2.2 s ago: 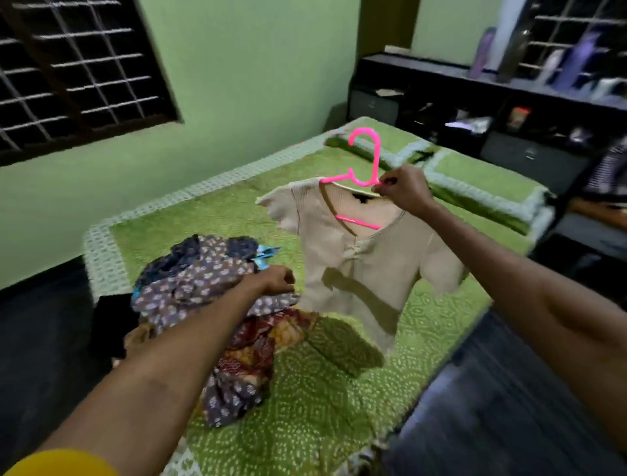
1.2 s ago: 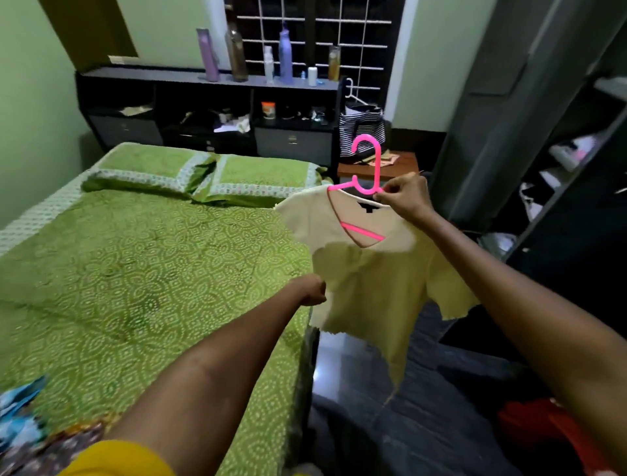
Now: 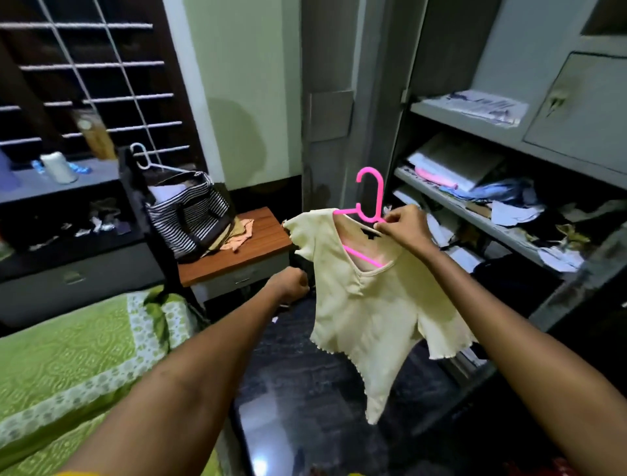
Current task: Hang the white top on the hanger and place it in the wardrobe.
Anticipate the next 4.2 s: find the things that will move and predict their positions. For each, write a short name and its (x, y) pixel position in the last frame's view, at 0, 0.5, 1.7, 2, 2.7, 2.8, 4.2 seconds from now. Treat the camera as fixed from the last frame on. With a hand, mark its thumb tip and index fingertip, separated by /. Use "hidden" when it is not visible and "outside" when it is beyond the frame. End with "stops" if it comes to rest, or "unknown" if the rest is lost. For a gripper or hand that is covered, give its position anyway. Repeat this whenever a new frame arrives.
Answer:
white top on pink hanger: (372, 294) (392, 223) (519, 58) outside outside outside outside
left hand: (304, 288)/(299, 292) (357, 222)/(354, 225) (524, 75)/(537, 53) (582, 12)/outside outside outside outside
right hand: (377, 227)/(380, 231) (419, 181)/(423, 184) outside outside outside outside outside

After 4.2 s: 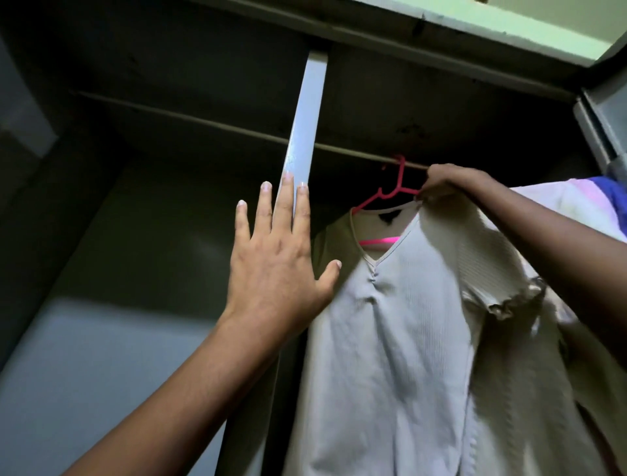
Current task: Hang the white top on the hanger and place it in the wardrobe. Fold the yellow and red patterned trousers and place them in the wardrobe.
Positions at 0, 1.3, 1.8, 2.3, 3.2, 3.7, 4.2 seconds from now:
white top on pink hanger: (397, 334) (469, 375) (469, 375) (469, 375) hidden hidden hidden
left hand: (342, 245)/(297, 164) outside unknown
right hand: (415, 194)/(427, 185) outside unknown

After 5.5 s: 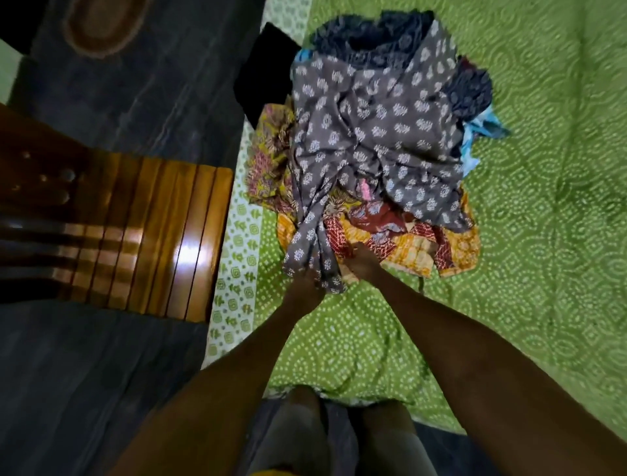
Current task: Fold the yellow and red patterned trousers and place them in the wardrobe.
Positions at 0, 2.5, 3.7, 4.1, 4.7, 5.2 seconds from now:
yellow and red patterned garment: (402, 250) (363, 261) (399, 225) (405, 182) (400, 159) (391, 187)
grey floral garment: (372, 137) outside stops
left hand: (323, 286)/(315, 291) (333, 270)/(358, 231) (212, 70)/(233, 94) (183, 19)/(214, 17) outside (163, 12)/(171, 32)
right hand: (345, 264)/(349, 259) (485, 187)/(402, 196) unknown

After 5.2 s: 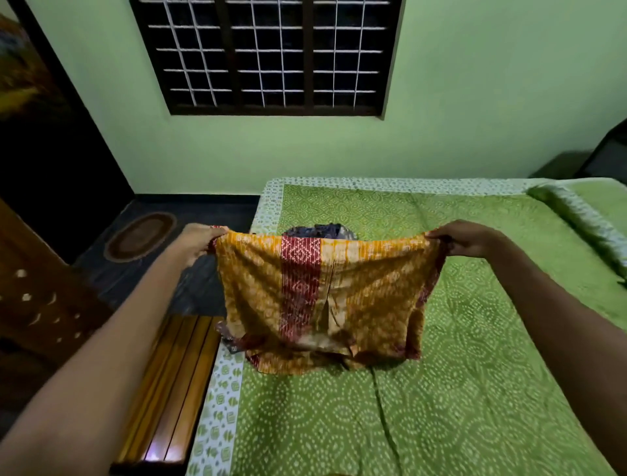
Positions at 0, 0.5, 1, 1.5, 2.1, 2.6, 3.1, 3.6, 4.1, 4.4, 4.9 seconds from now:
yellow and red patterned garment: (325, 299) (328, 269) (333, 291) (334, 293) (325, 301) (312, 308) (316, 285) (338, 277) (445, 339) (501, 361) (533, 384)
left hand: (228, 229)/(227, 234) (224, 192)/(226, 201) (227, 224)/(227, 220) (230, 230)/(231, 223) (313, 233)/(326, 241) (326, 225)/(330, 229) (295, 187)/(304, 189) (300, 165)/(307, 165) (408, 160)/(435, 166) (490, 181)/(522, 186) (527, 254)/(536, 242)
right hand: (424, 238)/(435, 238) (446, 203)/(444, 205) (448, 235)/(448, 233) (445, 242)/(446, 238) (354, 240)/(354, 235) (350, 236)/(342, 225) (389, 229)/(393, 222) (428, 183)/(434, 185) outside outside outside

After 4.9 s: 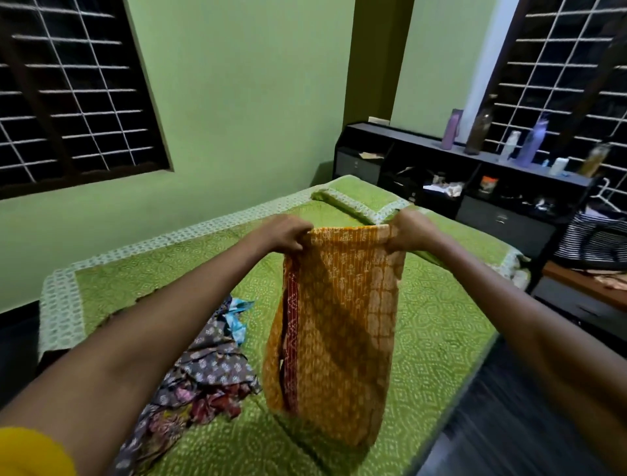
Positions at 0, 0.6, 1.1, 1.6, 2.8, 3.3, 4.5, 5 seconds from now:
yellow and red patterned garment: (338, 329) (356, 261) (356, 200) (334, 311) (332, 358) (332, 358) (315, 368) (317, 371)
left hand: (301, 246)/(302, 236) (327, 196)/(327, 196) (331, 188)/(331, 175) (305, 366)/(310, 361) (335, 409)/(325, 392) (336, 411)/(327, 395) (295, 382)/(302, 369) (299, 384)/(297, 387)
right hand: (384, 249)/(392, 236) (390, 193)/(387, 191) (393, 190)/(390, 184) (370, 369)/(363, 362) (332, 364)/(339, 348) (341, 362)/(353, 352) (296, 387)/(300, 384) (314, 390)/(312, 386)

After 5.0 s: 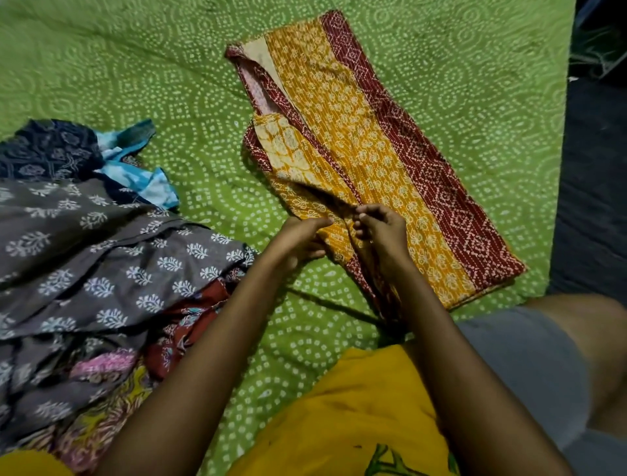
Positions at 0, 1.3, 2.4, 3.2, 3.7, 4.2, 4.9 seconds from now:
yellow and red patterned garment: (372, 177) (366, 185) (345, 196) (331, 191) (339, 195) (359, 178) (360, 179)
grey floral garment: (98, 275) (98, 275) outside outside stops
left hand: (334, 219)/(328, 226) (207, 232)/(156, 188) (74, 271)/(58, 258) (137, 215)/(136, 207) (155, 229)/(132, 203) (317, 190)/(322, 197) (184, 179)/(192, 179)
right hand: (364, 217)/(360, 211) (314, 266)/(310, 252) (98, 363)/(92, 325) (192, 268)/(184, 255) (200, 279)/(216, 238) (336, 227)/(346, 210) (282, 227)/(287, 191)

